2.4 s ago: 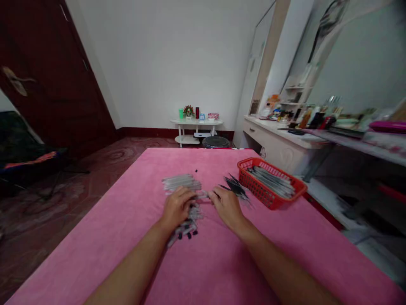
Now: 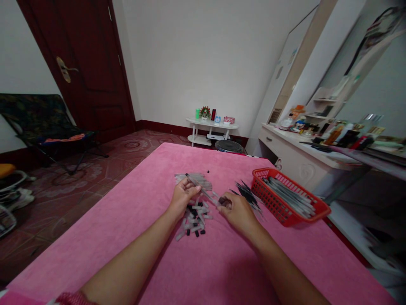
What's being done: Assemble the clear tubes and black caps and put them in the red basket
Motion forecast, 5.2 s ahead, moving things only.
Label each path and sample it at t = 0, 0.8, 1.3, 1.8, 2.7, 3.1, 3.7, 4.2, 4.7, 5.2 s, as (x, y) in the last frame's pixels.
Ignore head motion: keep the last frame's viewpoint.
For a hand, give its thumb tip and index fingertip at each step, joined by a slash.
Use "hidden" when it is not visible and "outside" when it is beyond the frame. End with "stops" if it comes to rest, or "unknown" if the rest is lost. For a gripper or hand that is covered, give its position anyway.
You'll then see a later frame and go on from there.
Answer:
clear pen tube with black end: (200, 188) (199, 189) (196, 186) (196, 187) (205, 191) (207, 193) (228, 181) (267, 181) hidden hidden
small clear pen cap: (219, 203) (215, 196) (220, 196) (217, 195) (218, 196) (221, 200) (239, 188) hidden hidden hidden
left hand: (202, 187)/(199, 182) (202, 186)/(198, 182) (198, 184)/(194, 181) (198, 183)/(194, 180) (206, 189)/(199, 185) (209, 192)/(201, 189) (208, 189)/(206, 183) (192, 191)/(196, 190) (195, 197)/(199, 195) (194, 196)/(199, 195)
right hand: (220, 207)/(220, 206) (223, 208)/(215, 200) (222, 196)/(223, 195) (220, 196)/(222, 197) (221, 198)/(221, 198) (221, 201)/(222, 203) (236, 188)/(234, 192) (273, 179)/(272, 176) (227, 210)/(227, 204) (245, 201)/(243, 196)

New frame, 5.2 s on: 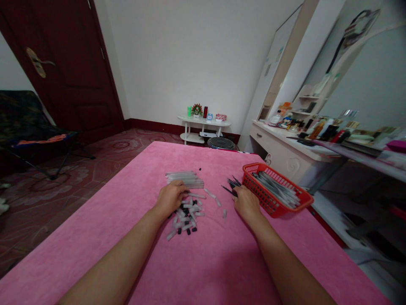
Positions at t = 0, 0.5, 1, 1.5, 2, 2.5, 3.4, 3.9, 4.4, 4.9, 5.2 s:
clear pen tube with black end: (191, 195) (192, 196) (190, 192) (191, 192) (192, 193) (180, 178) (188, 188) (187, 188) (183, 182) stops
thin black pen refill: hidden (230, 194) (217, 192) (216, 195) (209, 195) (182, 174) hidden hidden hidden hidden hidden
left hand: (185, 195)/(190, 193) (187, 197)/(192, 195) (185, 193)/(188, 191) (186, 193)/(190, 192) (189, 195)/(194, 194) (179, 181)/(180, 179) (188, 188)/(192, 186) (188, 188)/(191, 185) (185, 185)/(187, 181) (186, 187)/(190, 183) (186, 187)/(190, 183)
right hand: (235, 196)/(233, 192) (238, 196)/(238, 197) (228, 194)/(224, 194) (227, 196)/(224, 196) (218, 192)/(217, 189) (217, 200)/(220, 196) (214, 203)/(212, 200) (206, 207)/(196, 202) (210, 179)/(203, 174) (203, 174)/(199, 173) (208, 171)/(206, 170)

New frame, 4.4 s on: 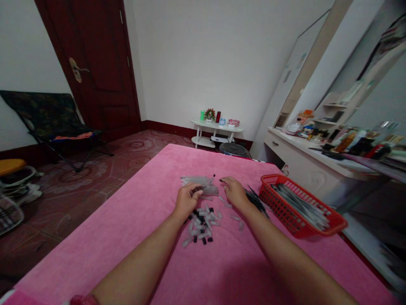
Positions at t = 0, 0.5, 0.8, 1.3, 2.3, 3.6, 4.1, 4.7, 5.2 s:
clear pen tube with black end: (200, 188) (201, 190) (202, 190) (205, 193) (211, 197) (210, 198) (211, 198) (202, 186) (199, 187)
left hand: (201, 191)/(204, 187) (203, 194)/(206, 190) (203, 194)/(207, 190) (205, 194)/(209, 192) (206, 200)/(214, 198) (207, 200)/(213, 198) (207, 199)/(213, 198) (204, 191)/(204, 188) (203, 187)/(200, 183)
right hand: (226, 187)/(219, 181) (218, 181)/(214, 180) (225, 179)/(222, 177) (229, 192)/(229, 191) (233, 199)/(227, 198) (228, 198)/(227, 202) (228, 198)/(229, 204) (233, 196)/(234, 207) (232, 209)/(227, 203)

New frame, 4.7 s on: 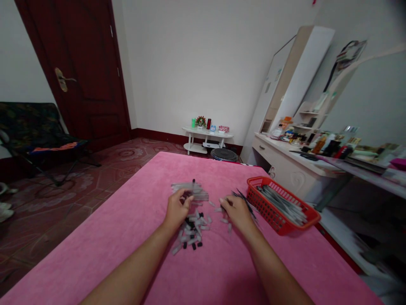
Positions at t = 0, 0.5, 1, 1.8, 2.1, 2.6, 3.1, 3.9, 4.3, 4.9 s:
clear pen tube with black end: (191, 191) (188, 193) (186, 193) (193, 197) (194, 195) (200, 200) (205, 201) (266, 191) hidden hidden
thin black pen refill: hidden hidden hidden hidden hidden hidden hidden hidden (233, 207) (218, 208)
small clear pen cap: (219, 209) (219, 209) (220, 214) (210, 205) (210, 202) (212, 205) (215, 206) hidden hidden hidden
left hand: (193, 197)/(193, 194) (191, 193)/(189, 189) (190, 192)/(187, 190) (197, 194)/(192, 193) (200, 196)/(197, 194) (203, 201)/(201, 200) (208, 205)/(209, 201) (194, 208)/(196, 206) (197, 208)/(200, 207) (197, 206)/(202, 203)
right hand: (220, 199)/(222, 210) (220, 213)/(216, 207) (222, 217)/(221, 216) (212, 208)/(209, 207) (214, 205)/(211, 204) (214, 208)/(213, 212) (214, 209)/(210, 212) (261, 188)/(259, 186) (238, 207)/(237, 205) (220, 213)/(214, 208)

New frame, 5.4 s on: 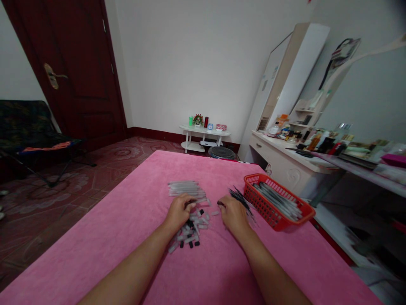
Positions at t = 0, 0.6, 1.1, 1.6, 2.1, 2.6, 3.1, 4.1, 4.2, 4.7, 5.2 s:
clear pen tube with black end: (196, 201) (196, 202) (196, 202) (198, 205) (188, 193) (183, 195) (185, 194) (195, 198) (196, 199) (199, 201) (200, 202)
thin black pen refill: (221, 203) (220, 201) (215, 203) (211, 206) (200, 185) hidden hidden hidden hidden hidden hidden
left hand: (194, 205)/(199, 201) (194, 205)/(198, 201) (194, 206)/(200, 203) (198, 207)/(202, 206) (187, 196)/(190, 192) (187, 194)/(188, 190) (189, 195)/(191, 193) (194, 201)/(198, 199) (194, 201)/(199, 200) (197, 203)/(202, 202) (198, 204)/(202, 202)
right hand: (223, 206)/(218, 205) (226, 204)/(224, 204) (224, 204)/(219, 204) (221, 206)/(217, 207) (228, 189)/(227, 184) (205, 215)/(196, 211) (205, 216)/(203, 214) (219, 197)/(216, 194) (219, 198)/(215, 195) (215, 203)/(211, 201) (216, 203)/(211, 202)

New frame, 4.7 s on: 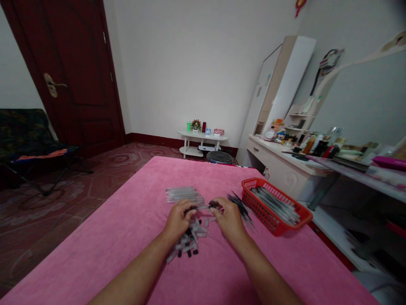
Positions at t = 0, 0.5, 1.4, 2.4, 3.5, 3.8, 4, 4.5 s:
right hand: (213, 209)/(209, 207) (214, 209)/(209, 208) (212, 209)/(208, 210) (211, 206)/(214, 217) (210, 209)/(210, 212) (211, 208)/(210, 210) (212, 207)/(212, 214) (211, 208)/(211, 214)

